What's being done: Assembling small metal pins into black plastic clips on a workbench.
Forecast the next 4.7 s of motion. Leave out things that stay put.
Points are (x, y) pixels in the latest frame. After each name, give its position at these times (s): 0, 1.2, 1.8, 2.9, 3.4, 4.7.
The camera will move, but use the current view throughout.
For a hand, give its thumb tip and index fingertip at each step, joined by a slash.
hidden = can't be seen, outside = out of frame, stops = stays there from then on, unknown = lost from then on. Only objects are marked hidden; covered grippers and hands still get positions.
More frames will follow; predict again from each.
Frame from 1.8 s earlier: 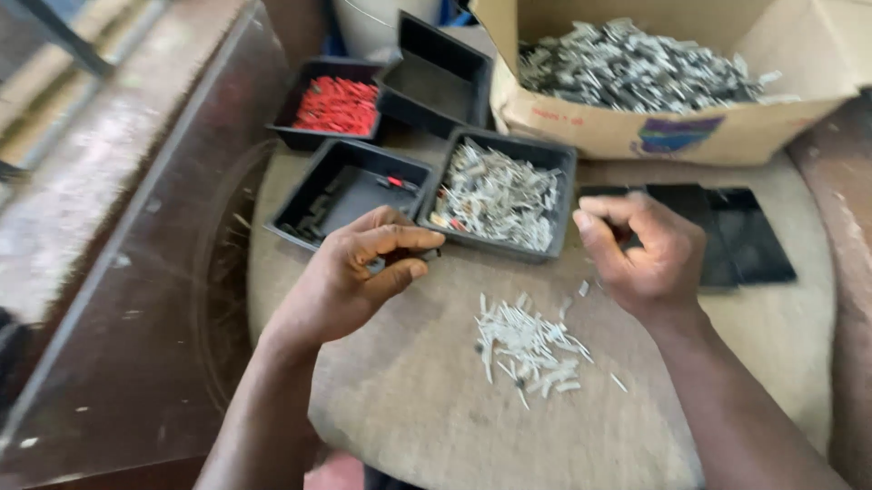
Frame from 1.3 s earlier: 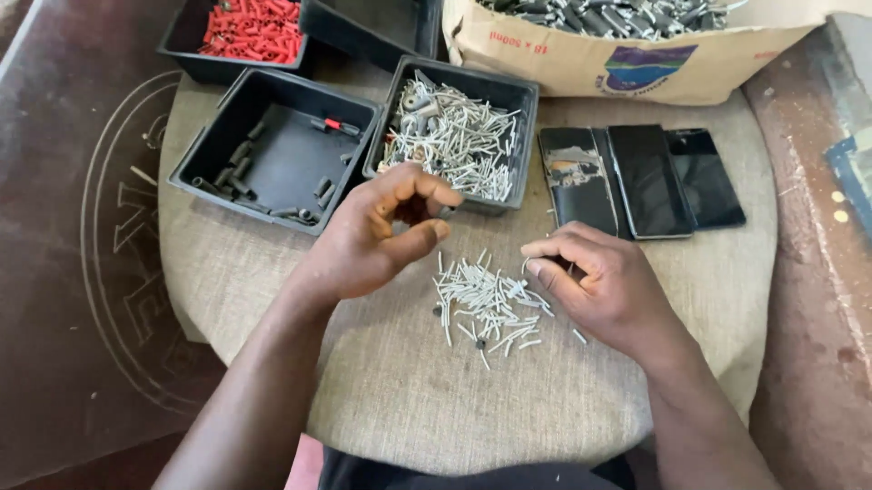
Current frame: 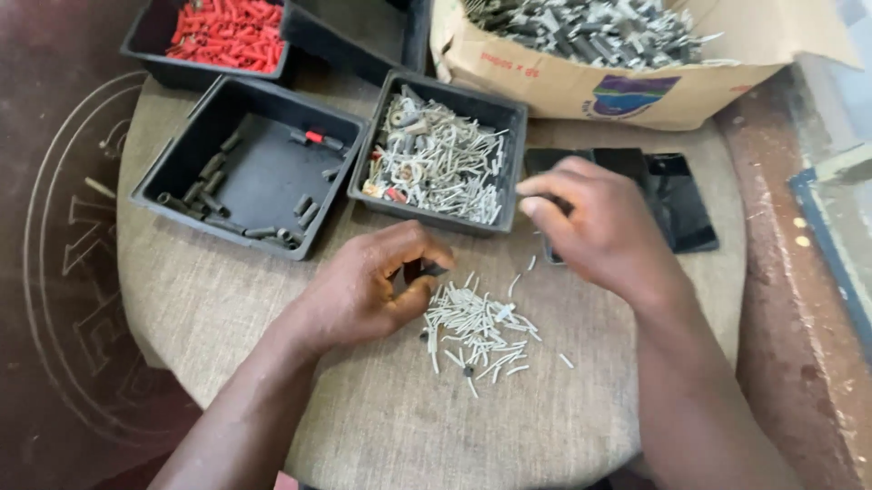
black plastic sleeve clip: (428, 267) (426, 258) (429, 258) (428, 257) (429, 256) (405, 238)
handful of metal pins: hidden hidden hidden (468, 193) (468, 179) (501, 146)
left hand: (430, 284)/(452, 266) (426, 269)/(446, 252) (428, 268)/(446, 249) (429, 270)/(447, 249) (429, 267)/(451, 250) (411, 252)/(429, 228)
right hand: (530, 205)/(522, 197) (466, 179)/(466, 173) (467, 144)/(457, 145) (474, 209)/(454, 177) (467, 184)/(451, 177) (504, 148)/(490, 131)

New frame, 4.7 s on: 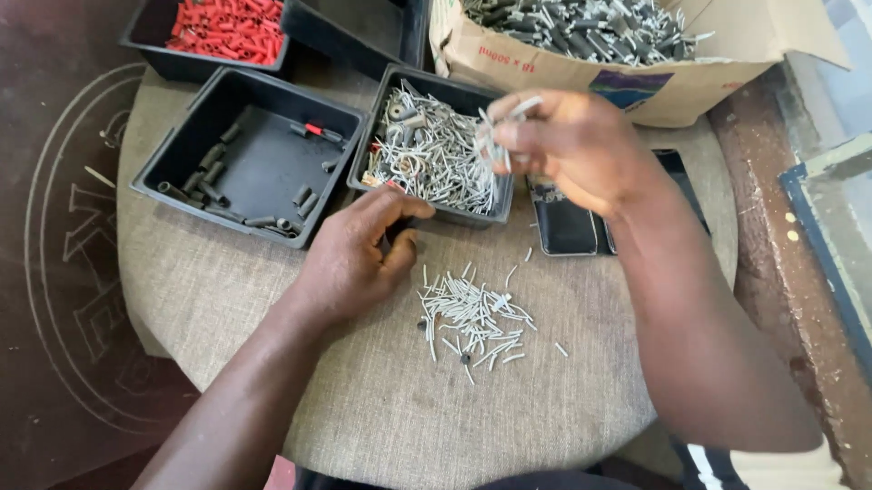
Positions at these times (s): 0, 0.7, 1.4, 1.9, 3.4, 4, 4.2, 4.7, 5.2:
black plastic sleeve clip: (405, 223) (430, 253) (433, 283) (428, 284) (438, 288) (442, 295) (446, 316) (459, 318) (474, 321)
handful of metal pins: (499, 133) (524, 315) (513, 309) stops
left hand: (411, 237)/(429, 214) (433, 264)/(450, 237) (430, 293)/(454, 268) (425, 290)/(449, 269) (437, 298)/(454, 267) (438, 302)/(458, 281) (447, 330)/(467, 323) (599, 373)/(585, 373) (474, 343)/(497, 327)
right hand: (502, 135)/(488, 121) (566, 312)/(536, 292) (545, 312)/(533, 289) (531, 310)/(527, 303) (518, 324)/(510, 304) (542, 312)/(535, 311) (547, 299)/(540, 287) (557, 317)/(552, 297) (517, 335)/(517, 300)

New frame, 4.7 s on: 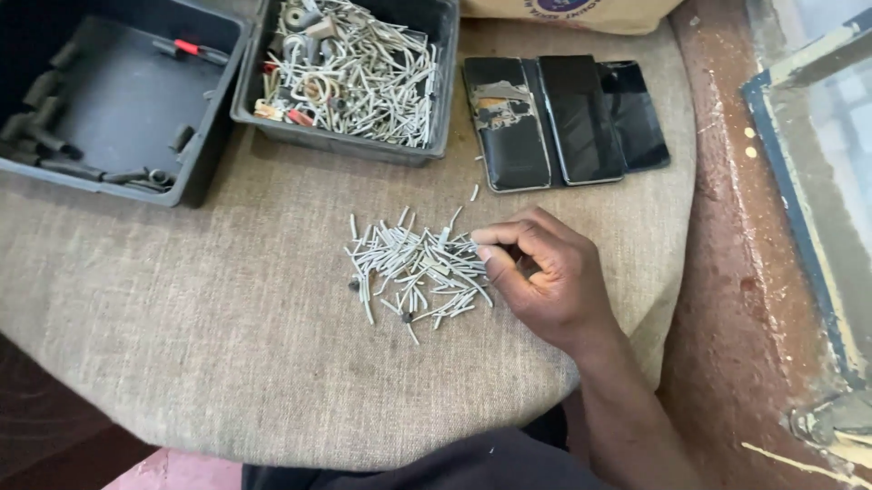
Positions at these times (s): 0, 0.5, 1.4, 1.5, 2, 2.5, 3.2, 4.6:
black plastic sleeve clip: (370, 288) (385, 293) (407, 232) (408, 234) (412, 239) (424, 243) (431, 256) (431, 247)
left hand: (547, 344)/(533, 339) (385, 321)/(416, 298) (400, 240)/(422, 218) (399, 243)/(423, 218) (406, 249)/(430, 227) (416, 253)/(438, 229) (421, 263)/(445, 241) (417, 251)/(445, 241)
right hand: (508, 267)/(503, 245) (465, 291)/(465, 251) (483, 294)/(483, 276) (482, 296)/(480, 273) (500, 288)/(500, 285) (487, 269)/(479, 243) stops

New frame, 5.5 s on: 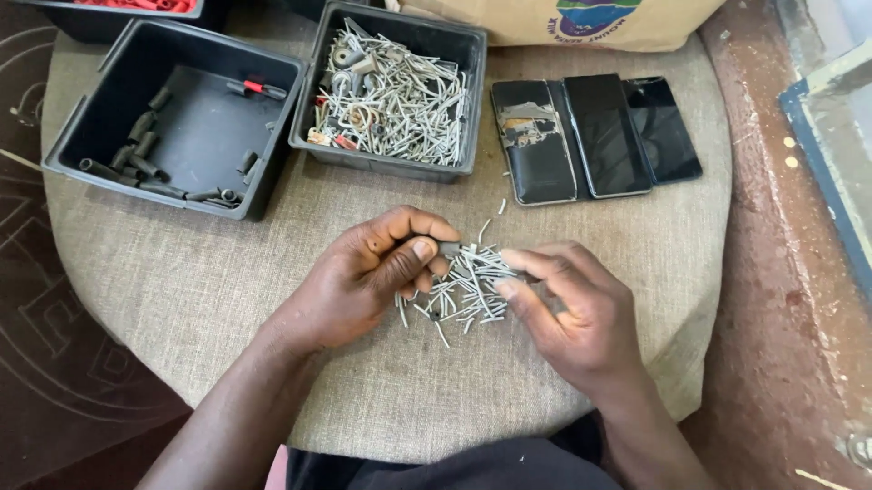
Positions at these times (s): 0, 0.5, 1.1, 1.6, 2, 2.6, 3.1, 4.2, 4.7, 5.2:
black plastic sleeve clip: (446, 249) (446, 254) (439, 243) (442, 245) (442, 240) (442, 237) (425, 226) stops
long bent metal pin: hidden hidden (516, 257) (516, 249) (492, 248) (470, 249) (452, 235) stops
left hand: (431, 251)/(457, 242) (432, 253)/(456, 247) (422, 241)/(449, 236) (427, 241)/(452, 236) (426, 235)/(452, 232) (425, 234)/(452, 226) (407, 218)/(433, 220) stops
right hand: (501, 291)/(507, 253) (491, 291)/(497, 244) (531, 280)/(506, 240) (507, 265)/(512, 246) (481, 264)/(488, 252) (480, 270)/(472, 234) (551, 255)/(543, 234) (608, 198)/(631, 148) (499, 301)/(498, 263) (505, 292)/(503, 283)

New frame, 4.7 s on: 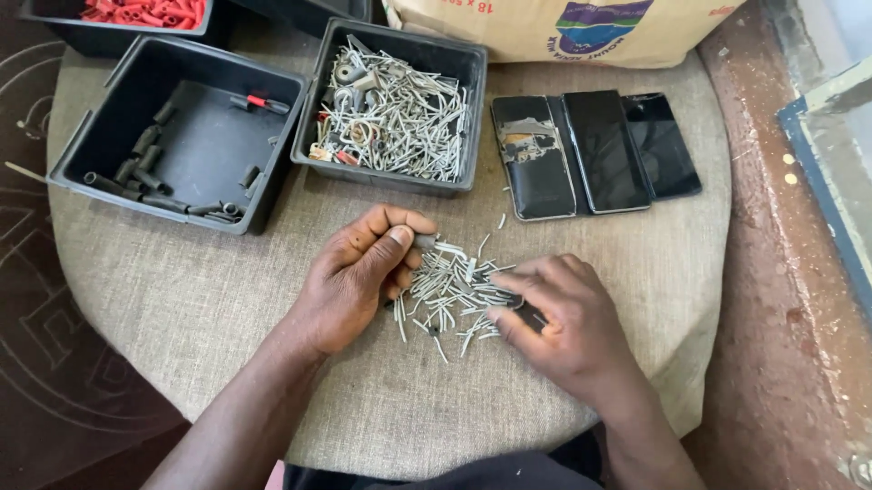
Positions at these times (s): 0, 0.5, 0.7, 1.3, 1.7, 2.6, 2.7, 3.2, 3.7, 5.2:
black plastic sleeve clip: (422, 241) (422, 239) (422, 240) (423, 240) (422, 241) (425, 243) (424, 242) (428, 245) (431, 246) (392, 218)
long bent metal pin: (450, 249) (450, 248) (450, 249) (452, 250) (451, 251) (453, 252) (451, 251) (455, 255) (457, 259) (421, 227)
straight metal pin: hidden hidden hidden hidden hidden hidden (480, 292) (494, 245) (461, 255) (411, 220)
left hand: (403, 233)/(430, 233) (403, 232)/(430, 232) (403, 232)/(429, 232) (405, 233)/(430, 233) (405, 233)/(431, 233) (406, 234)/(432, 232) (405, 233)/(432, 232) (410, 237)/(439, 232) (413, 238)/(441, 235) (371, 209)/(402, 206)
right hand: (496, 315)/(495, 276) (502, 306)/(500, 297) (509, 303)/(500, 283) (506, 312)/(500, 287) (500, 311)/(494, 301) (485, 315)/(483, 313) (489, 304)/(486, 297) (507, 258)/(510, 234) (480, 267)/(480, 252) (396, 340)/(413, 318)

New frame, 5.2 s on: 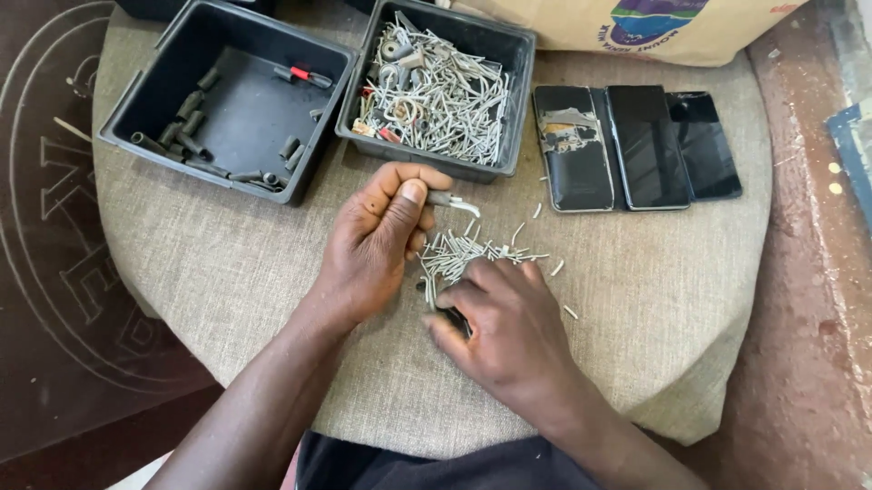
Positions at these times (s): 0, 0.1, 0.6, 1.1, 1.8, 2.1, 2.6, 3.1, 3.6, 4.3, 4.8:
black plastic sleeve clip: (437, 197) (439, 197) (450, 207) (464, 217) (466, 226) (466, 224) (473, 233) (477, 231) (479, 232) (461, 220) hidden
long bent metal pin: (466, 208) (468, 208) (476, 219) (488, 231) hidden hidden hidden hidden hidden hidden hidden
short metal pin: hidden (444, 303) (509, 260) (491, 226) (481, 232) (485, 233) (486, 236) (496, 241) (494, 238) hidden hidden
left hand: (418, 186)/(449, 186) (417, 185)/(448, 186) (430, 196)/(459, 198) (445, 207)/(471, 209) (453, 213)/(473, 220) (452, 212)/(473, 223) (462, 221)/(482, 229) (461, 222)/(485, 227) (459, 223)/(487, 229) (476, 240)/(473, 218) (451, 207)/(464, 178)
right hand: (429, 320)/(445, 301) (442, 309)/(448, 304) (522, 285)/(515, 264) (511, 245)/(501, 219) (485, 255)/(483, 235) (492, 253)/(495, 222) (481, 252)/(490, 246) (504, 259)/(498, 237) (499, 252)/(493, 233) (494, 256)/(492, 222) (619, 110)/(625, 88)

